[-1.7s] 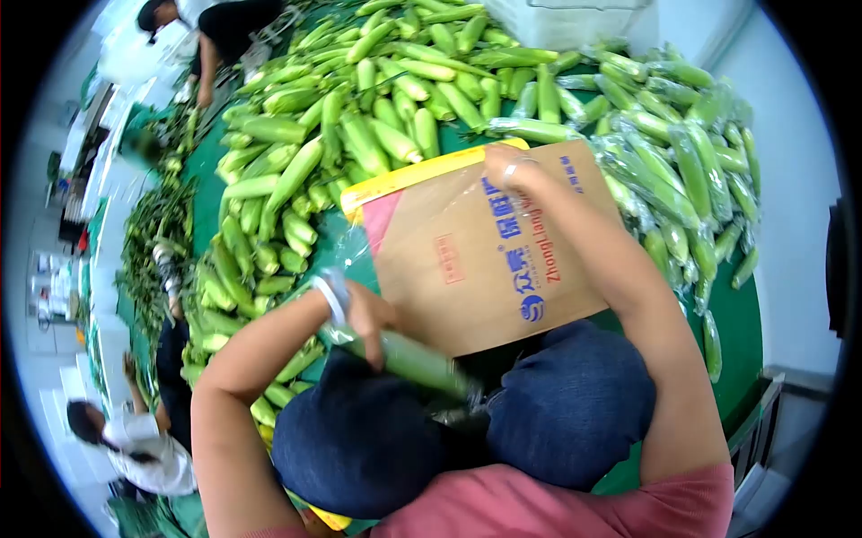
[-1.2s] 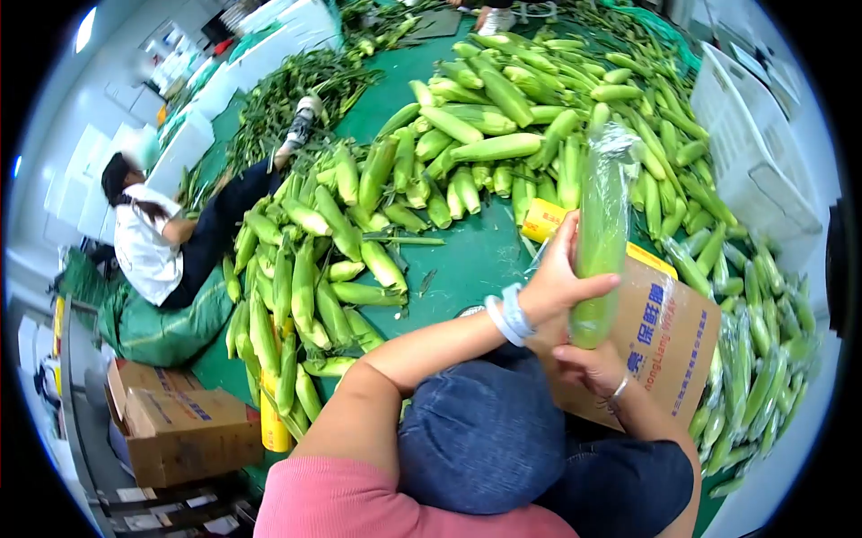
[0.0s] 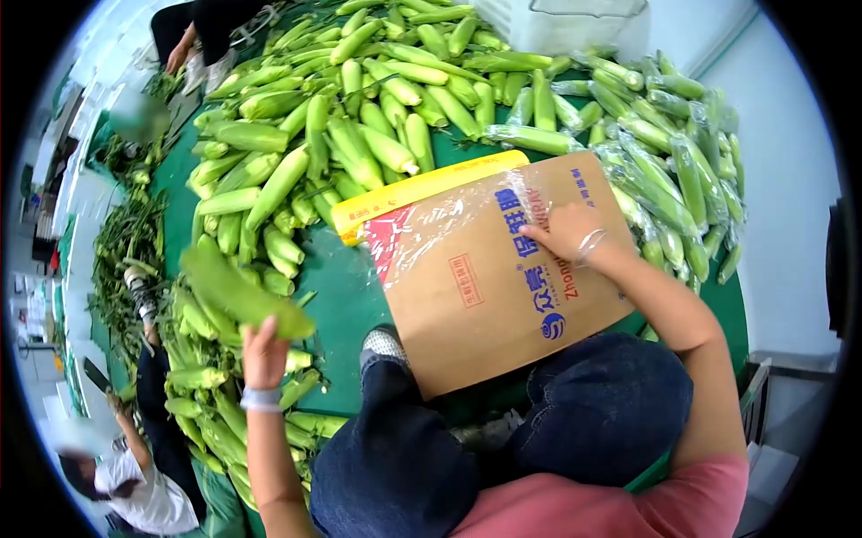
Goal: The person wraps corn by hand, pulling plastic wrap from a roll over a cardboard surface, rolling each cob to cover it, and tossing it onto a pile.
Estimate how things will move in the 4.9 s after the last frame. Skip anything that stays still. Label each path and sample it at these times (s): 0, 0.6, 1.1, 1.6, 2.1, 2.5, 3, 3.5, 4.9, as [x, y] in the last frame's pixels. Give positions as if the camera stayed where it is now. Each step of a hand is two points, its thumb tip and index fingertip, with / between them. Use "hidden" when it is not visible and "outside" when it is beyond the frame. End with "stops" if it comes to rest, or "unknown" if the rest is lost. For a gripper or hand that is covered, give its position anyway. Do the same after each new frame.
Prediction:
green corn cob: [246, 293] [473, 235] [527, 263] [543, 264] [495, 231] [503, 251] [462, 174] [503, 204] [514, 298]
left hand: [270, 320]/[271, 302] [426, 255]/[470, 263] [486, 318]/[482, 283] [479, 295]/[500, 295] [436, 269]/[469, 270] [470, 286]/[492, 279] [436, 218]/[411, 175] [471, 228]/[470, 194] [486, 321]/[509, 278]
right hand: [535, 232]/[563, 232] [565, 233]/[579, 232] [587, 222]/[602, 210] [606, 245]/[611, 225] [544, 354]/[541, 347] [592, 219]/[598, 213] [557, 220]/[571, 221] [473, 212]/[471, 188] [485, 177]/[480, 167]

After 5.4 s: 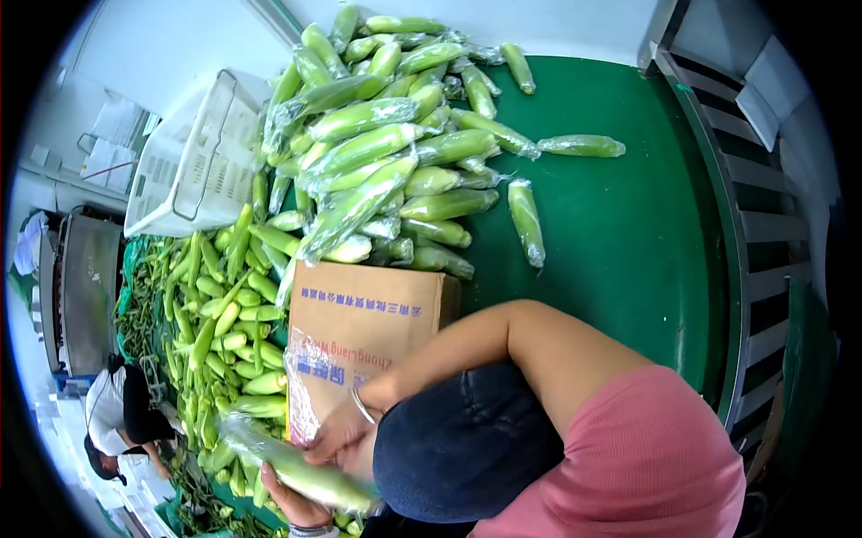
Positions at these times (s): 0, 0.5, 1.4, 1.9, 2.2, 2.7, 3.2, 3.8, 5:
brown cardboard box: [366, 343] [366, 343] [366, 343] [369, 369] [378, 366] [342, 375] [369, 376] [343, 383] [343, 374]
green corn cob: [299, 467] [346, 389] [521, 217] hidden hidden hidden hidden hidden hidden
left hand: [255, 469]/[283, 442] [286, 404]/[316, 399] [319, 471]/[322, 458] [292, 449]/[293, 457] [303, 435]/[304, 426] [268, 418]/[274, 415] [276, 430]/[273, 425] [279, 424]/[271, 420] [213, 373]/[186, 356]
right hand: [303, 465]/[310, 479] [372, 359]/[346, 350] [522, 242]/[521, 226] [404, 278]/[410, 273] [393, 288]/[398, 280] [389, 314]/[392, 317] [466, 321]/[468, 330] [541, 398]/[552, 399] [313, 373]/[327, 378]

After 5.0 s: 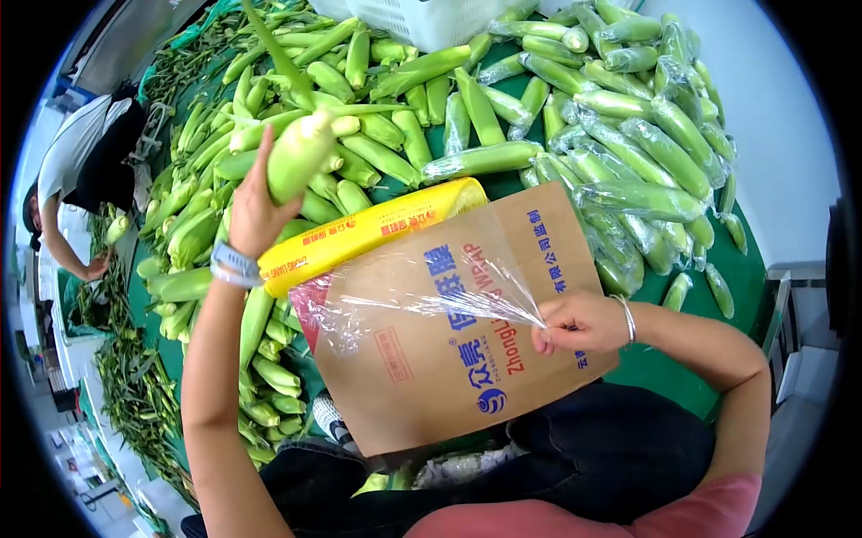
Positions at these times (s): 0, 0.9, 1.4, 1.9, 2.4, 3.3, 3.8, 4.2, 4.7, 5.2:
green corn cob: [300, 155] [416, 337] [476, 424] [451, 326] [398, 506] [533, 414] [731, 294] hidden hidden hidden
green corn cob: hidden hidden hidden hidden hidden hidden [260, 306] [300, 295] [439, 291] [404, 304]
left hand: [301, 196]/[278, 138] [397, 391]/[382, 391] [480, 459]/[462, 445] [461, 336]/[455, 305] [371, 482]/[408, 459] [458, 416]/[479, 395] [267, 329]/[252, 324] [307, 330]/[267, 292] [427, 329]/[415, 279] [368, 383]/[360, 382]
right hand: [546, 339]/[551, 353] [472, 356]/[426, 327] [478, 413]/[451, 389] [469, 256]/[466, 244] [467, 385]/[453, 336] [571, 391]/[583, 371] [719, 295]/[712, 306] [560, 291]/[582, 282] [587, 263]/[570, 258] [435, 314]/[415, 276]

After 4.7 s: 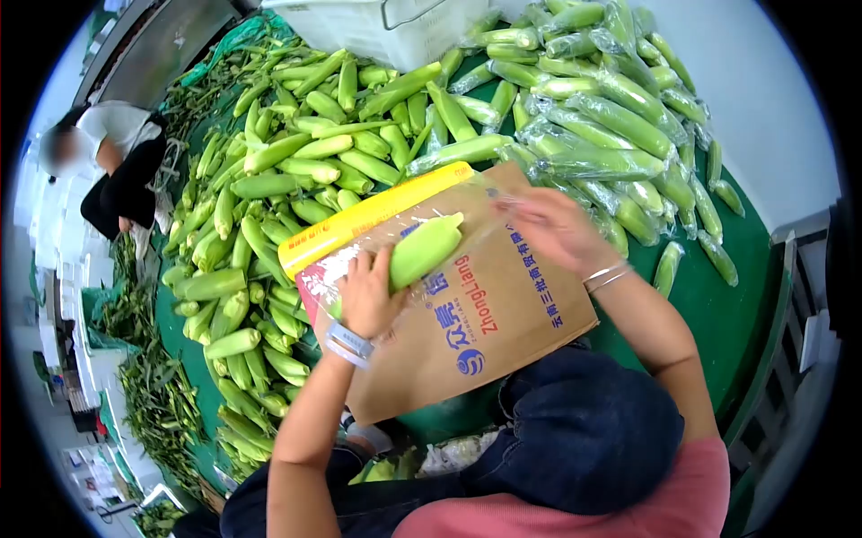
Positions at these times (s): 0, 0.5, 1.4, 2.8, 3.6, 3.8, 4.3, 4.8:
green corn cob: [411, 258] [380, 268] [423, 266] [579, 230] hidden hidden hidden hidden
green corn cob: hidden hidden hidden hidden [287, 303] [246, 291] [415, 253] [389, 245]
left hand: [404, 293]/[389, 247] [359, 349]/[351, 347] [434, 290]/[410, 255] [282, 287]/[291, 286] [286, 304]/[294, 305] [252, 320]/[264, 300] [383, 296]/[375, 249] [359, 321]/[351, 318]
right hand: [518, 206]/[502, 205] [407, 276]/[386, 243] [418, 215]/[416, 215] [586, 271]/[599, 234] [532, 247]/[534, 220] [494, 257]/[514, 241] [557, 208]/[549, 214] [419, 258]/[402, 219]

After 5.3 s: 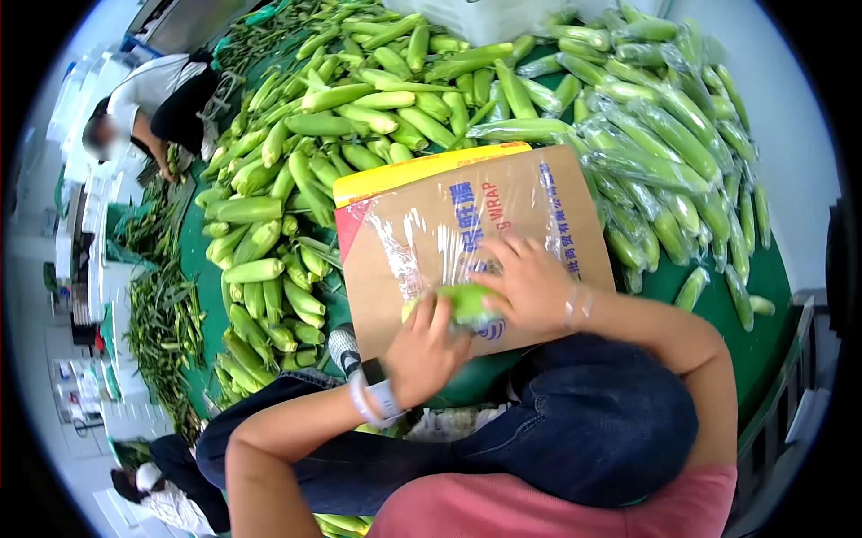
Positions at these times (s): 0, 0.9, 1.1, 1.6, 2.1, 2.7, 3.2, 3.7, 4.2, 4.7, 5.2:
green corn cob: [458, 304] [382, 391] [345, 326] [408, 254] [729, 188] [527, 109] stops
green corn cob: hidden hidden hidden hidden [251, 272] [289, 167] [463, 208] [456, 219] [447, 273] [469, 302] [329, 331]
left hand: [468, 361]/[464, 334] [353, 407]/[408, 380] [322, 349]/[388, 333] [354, 209]/[338, 196] [273, 274]/[266, 261] [307, 197]/[293, 181] [437, 236]/[441, 194] [365, 295]/[360, 294] [493, 335]/[474, 281] [451, 317]/[462, 282] [299, 313]/[364, 299]
right hand: [489, 299]/[475, 268] [484, 182]/[478, 166] [472, 199]/[470, 185] [459, 289]/[455, 248] [713, 228]/[739, 219] [508, 201]/[533, 200] [498, 191]/[489, 191] [445, 244]/[434, 208] [418, 221]/[407, 204] [455, 178]/[454, 174] [433, 294]/[415, 251]

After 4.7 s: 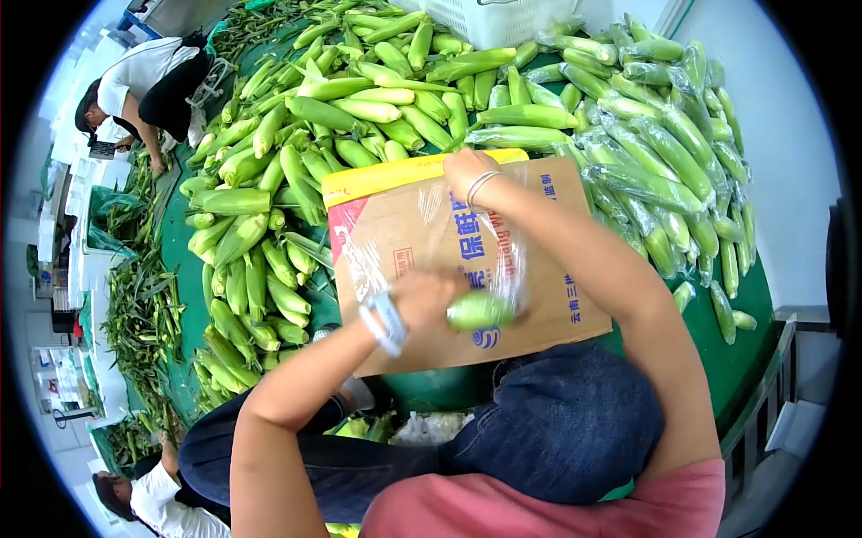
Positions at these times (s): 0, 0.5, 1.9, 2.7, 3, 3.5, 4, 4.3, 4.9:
green corn cob: [465, 309] [330, 340] hidden hidden hidden hidden hidden hidden hidden
green corn cob: hidden hidden [277, 289] [418, 194] [466, 203] [445, 203] [464, 304] [447, 214] [391, 419]
left hand: [447, 324]/[459, 289] [300, 322]/[366, 307] [295, 291]/[275, 283] [385, 235]/[368, 189] [434, 241]/[426, 196] [392, 272]/[383, 268] [464, 361]/[453, 339] [466, 259]/[449, 191] [357, 417]/[397, 409]
right hand: [457, 182]/[455, 178] [433, 302]/[416, 257] [621, 206]/[625, 170] [521, 250]/[534, 254] [562, 163]/[553, 168] [440, 224]/[431, 186] [454, 295]/[442, 269] [457, 159]/[454, 153] [495, 208]/[483, 184]

